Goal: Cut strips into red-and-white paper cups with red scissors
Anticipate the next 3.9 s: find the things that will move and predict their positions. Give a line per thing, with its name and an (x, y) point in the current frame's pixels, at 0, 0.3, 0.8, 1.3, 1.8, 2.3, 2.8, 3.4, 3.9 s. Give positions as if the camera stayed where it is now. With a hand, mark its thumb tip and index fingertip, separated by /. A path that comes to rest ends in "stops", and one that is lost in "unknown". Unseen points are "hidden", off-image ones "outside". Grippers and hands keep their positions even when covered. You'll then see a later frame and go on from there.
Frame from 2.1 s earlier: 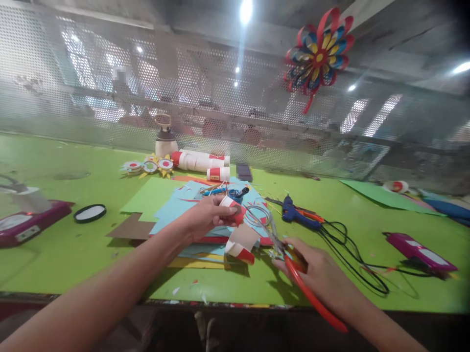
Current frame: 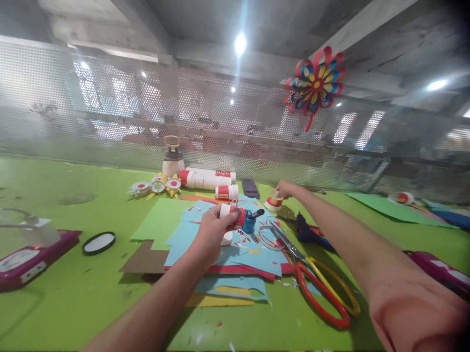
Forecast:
red and yellow handled scissors: (305, 264) (305, 264) (306, 267) (337, 262) (326, 248) (300, 248) (306, 251) (332, 247) (315, 245)
small red-and-white paper cup piece: (231, 214) (237, 218) (245, 223) (245, 218) (252, 224) (274, 264) (275, 262) (284, 247) (252, 214)
left hand: (243, 211)/(239, 213) (247, 217)/(244, 217) (254, 223)/(251, 222) (254, 217)/(251, 215) (263, 227)/(258, 227) (289, 275)/(280, 251) (286, 271)/(273, 253) (290, 253)/(280, 257) (255, 218)/(249, 221)
right hand: (271, 189)/(272, 185) (285, 175)/(288, 175) (318, 283)/(299, 251) (328, 276)/(314, 254) (293, 243)/(294, 244) (273, 257)/(272, 234) (278, 261)/(272, 231) (288, 246)/(291, 222) (297, 253)/(285, 243)

